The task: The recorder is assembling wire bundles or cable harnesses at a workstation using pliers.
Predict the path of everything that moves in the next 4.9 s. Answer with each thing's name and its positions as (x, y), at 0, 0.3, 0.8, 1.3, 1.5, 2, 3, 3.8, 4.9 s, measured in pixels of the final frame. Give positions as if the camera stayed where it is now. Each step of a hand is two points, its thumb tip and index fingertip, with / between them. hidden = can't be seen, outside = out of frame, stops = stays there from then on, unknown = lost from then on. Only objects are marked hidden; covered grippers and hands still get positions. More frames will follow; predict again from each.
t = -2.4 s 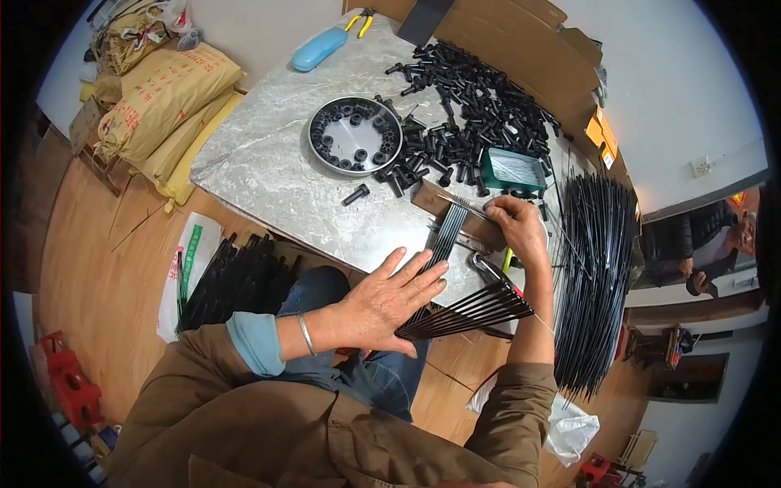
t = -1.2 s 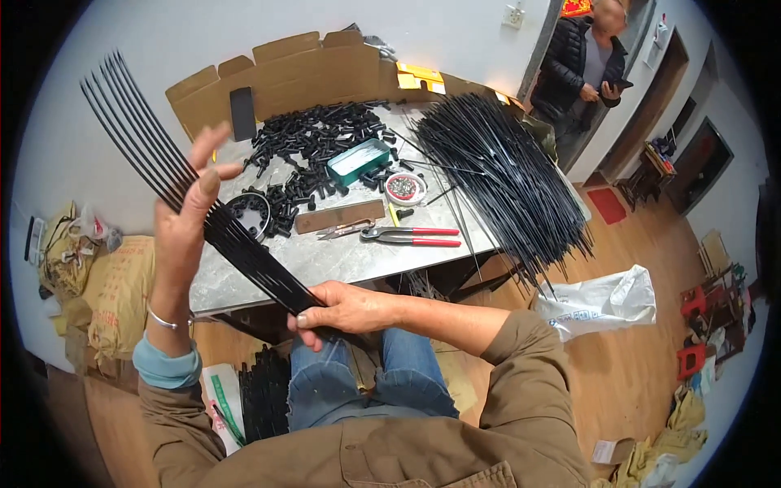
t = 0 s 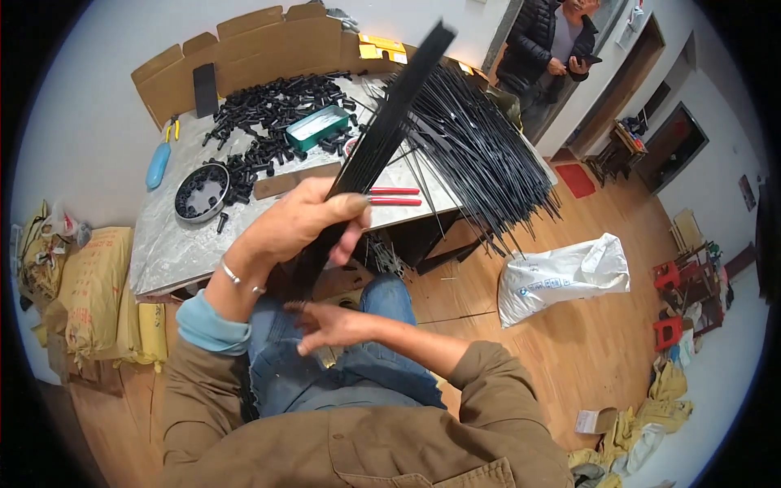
bundle of black umbrella ribs with wires: (356, 177) (337, 237) (295, 297) (311, 321) (324, 322) (359, 323) (348, 371) (346, 360) (355, 316)
left hand: (362, 207)/(360, 232) (346, 249)/(351, 262) (310, 310)/(321, 319) (312, 302)/(324, 312) (331, 309)/(339, 321) (347, 309)/(375, 327) (340, 297)/(352, 281) (341, 298)/(347, 287) (231, 112)/(218, 117)
right hand: (302, 351)/(287, 306) (323, 336)/(318, 327) (331, 389)/(329, 383) (338, 402)/(336, 395) (346, 402)/(340, 397) (415, 235)/(325, 251) (365, 282)/(364, 289) (374, 270)/(367, 278) (349, 290)/(343, 293)

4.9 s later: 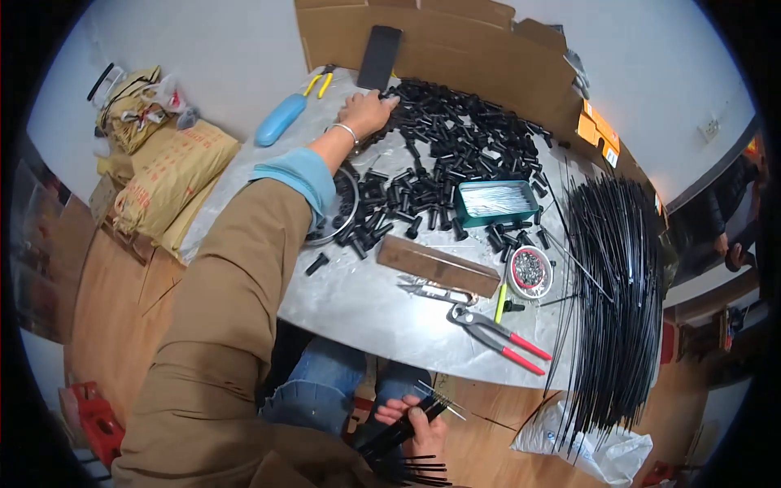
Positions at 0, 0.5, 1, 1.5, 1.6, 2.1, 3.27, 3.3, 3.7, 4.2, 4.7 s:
bundle of black umbrella ribs with wires: (400, 432) (411, 422) (409, 428) (403, 436) (402, 433) (402, 439) (372, 445) (371, 446) (351, 464) (341, 481) (348, 480)
black plastic umbrella runner: hidden hidden hidden hidden hidden hidden (435, 165) (431, 170) (343, 364) (342, 386) (366, 383)
black plastic umbrella top notch: hidden hidden hidden hidden hidden hidden hidden hidden hidden (366, 419) (391, 412)
left hand: (399, 103)/(381, 97) (530, 135)/(525, 119) (466, 152)/(477, 141) (456, 137)/(446, 124) (456, 151)/(443, 131) (471, 147)/(460, 137) (444, 187)/(438, 171) (447, 194)/(440, 182) (367, 384)/(378, 368) (367, 402)/(379, 390) (393, 396)/(404, 384)
right hand: (413, 407)/(405, 398) (419, 401)/(416, 392) (417, 407)/(411, 398) (421, 407)/(412, 401) (421, 405)/(412, 399) (418, 407)/(410, 403) (383, 416)/(369, 401) (383, 415)/(369, 399) (370, 427)/(366, 410) (370, 441)/(360, 426) (373, 441)/(363, 433)

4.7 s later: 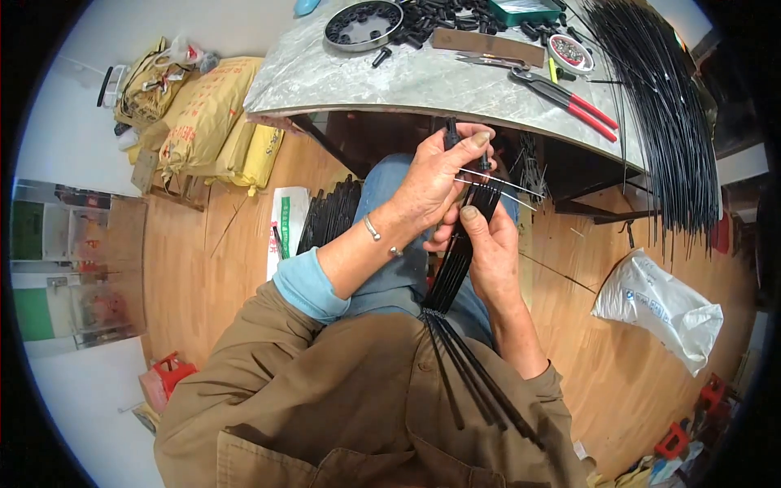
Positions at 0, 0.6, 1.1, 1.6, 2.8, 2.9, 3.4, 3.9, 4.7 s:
black plastic umbrella runner: (450, 134) (452, 138) (450, 134) (454, 134) (451, 128) (448, 129) (436, 157) stops
black plastic umbrella top notch: (482, 166) (481, 174) (482, 168) (480, 168) (476, 162) (476, 161) (471, 153) (468, 155) (466, 157)
left hand: (480, 136)/(487, 134) (484, 150)/(486, 143) (484, 146)/(486, 140) (484, 142)/(483, 140) (484, 140)/(483, 138) (479, 136)/(482, 136) (468, 174)/(466, 165) (457, 170)/(462, 163) (462, 175)/(466, 167)
right hand: (470, 203)/(457, 203) (486, 201)/(475, 195) (483, 198)/(473, 194) (482, 196)/(473, 190) (476, 193)/(470, 192) (475, 192)/(469, 193) (469, 191)/(464, 186) (462, 196)/(450, 198) (459, 204)/(448, 208)

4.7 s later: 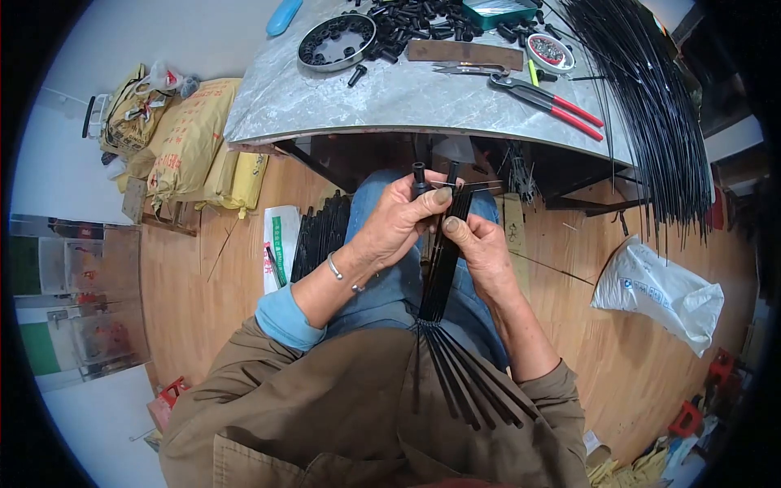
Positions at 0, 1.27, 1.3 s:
black plastic umbrella runner: (420, 181) (437, 142) (446, 142)
left hand: (449, 194)/(453, 184) (410, 99)/(448, 134) (425, 99)/(460, 137)
right hand: (447, 222)/(437, 225) (444, 205)/(450, 191) (444, 205)/(449, 192)

